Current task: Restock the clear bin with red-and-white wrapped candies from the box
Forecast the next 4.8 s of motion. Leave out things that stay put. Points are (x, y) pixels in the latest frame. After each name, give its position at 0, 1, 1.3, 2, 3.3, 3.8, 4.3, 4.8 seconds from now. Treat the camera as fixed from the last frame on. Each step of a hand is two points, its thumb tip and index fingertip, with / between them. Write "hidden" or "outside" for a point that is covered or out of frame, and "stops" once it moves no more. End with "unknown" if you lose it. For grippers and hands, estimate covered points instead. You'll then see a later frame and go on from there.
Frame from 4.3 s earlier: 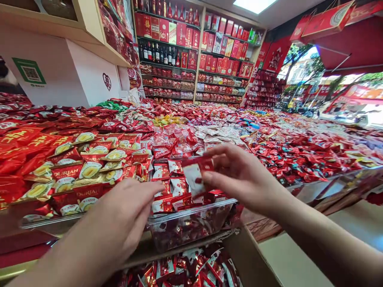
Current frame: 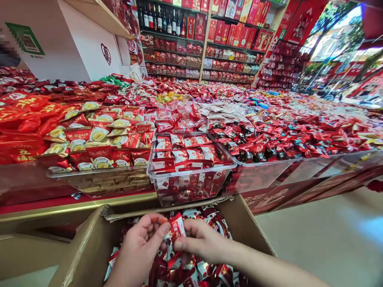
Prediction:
red-and-white wrapped candy: (177, 228) (201, 198) (212, 184) (183, 145) (185, 150) (189, 152) (183, 152) (177, 152)
right hand: (175, 252)/(168, 251) (189, 269)/(172, 257) (228, 183)/(220, 182) (190, 138)/(185, 139) (199, 151)/(195, 156) (192, 149)/(191, 153) (190, 160)/(187, 159) (187, 163)/(183, 165)

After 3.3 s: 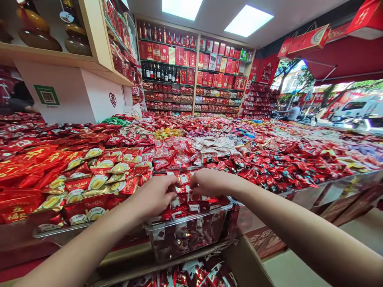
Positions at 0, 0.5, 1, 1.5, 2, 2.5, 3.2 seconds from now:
red-and-white wrapped candy: (184, 191) (188, 193) (182, 193) (177, 193) (178, 200) (179, 201) (181, 202)
left hand: (175, 194)/(182, 193) (181, 198)/(187, 203) (177, 198)/(182, 205) (176, 200)/(181, 197) (174, 199)/(183, 197) (170, 209)/(172, 210) (170, 206)/(185, 196)
right hand: (198, 191)/(194, 195) (191, 190)/(190, 192) (190, 202)/(186, 200) (187, 206)/(183, 208) (188, 204)/(187, 207) (189, 201)/(189, 204) (194, 209)/(186, 196)

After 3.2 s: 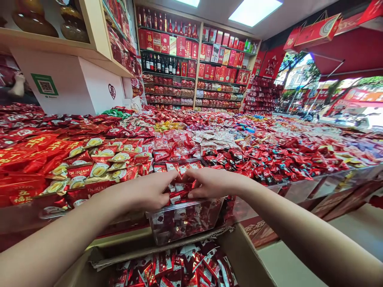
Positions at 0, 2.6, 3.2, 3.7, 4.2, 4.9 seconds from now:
red-and-white wrapped candy: hidden outside (165, 278) (189, 163) (193, 166) (193, 172)
left hand: (167, 193)/(182, 184) (177, 270)/(174, 276) unknown
right hand: (190, 196)/(183, 184) (188, 265)/outside outside (199, 170)/(200, 173) (202, 172)/(202, 173) (202, 174)/(201, 172)

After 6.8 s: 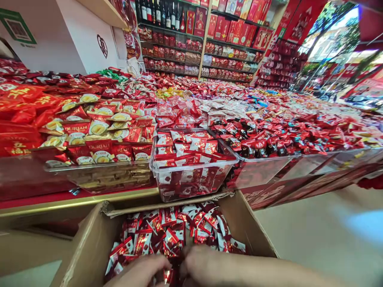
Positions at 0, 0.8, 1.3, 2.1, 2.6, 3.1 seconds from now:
red-and-white wrapped candy: hidden (173, 236) (254, 191) (210, 140) stops
right hand: (184, 286)/(184, 281) (190, 214)/(184, 221) (271, 195)/(262, 187) (223, 139)/(218, 144) (220, 142)/(219, 147) (224, 142)/(225, 148)

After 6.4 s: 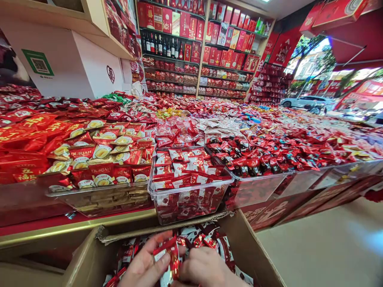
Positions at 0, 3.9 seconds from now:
right hand: (177, 278)/(181, 279) (179, 234)/(182, 241)

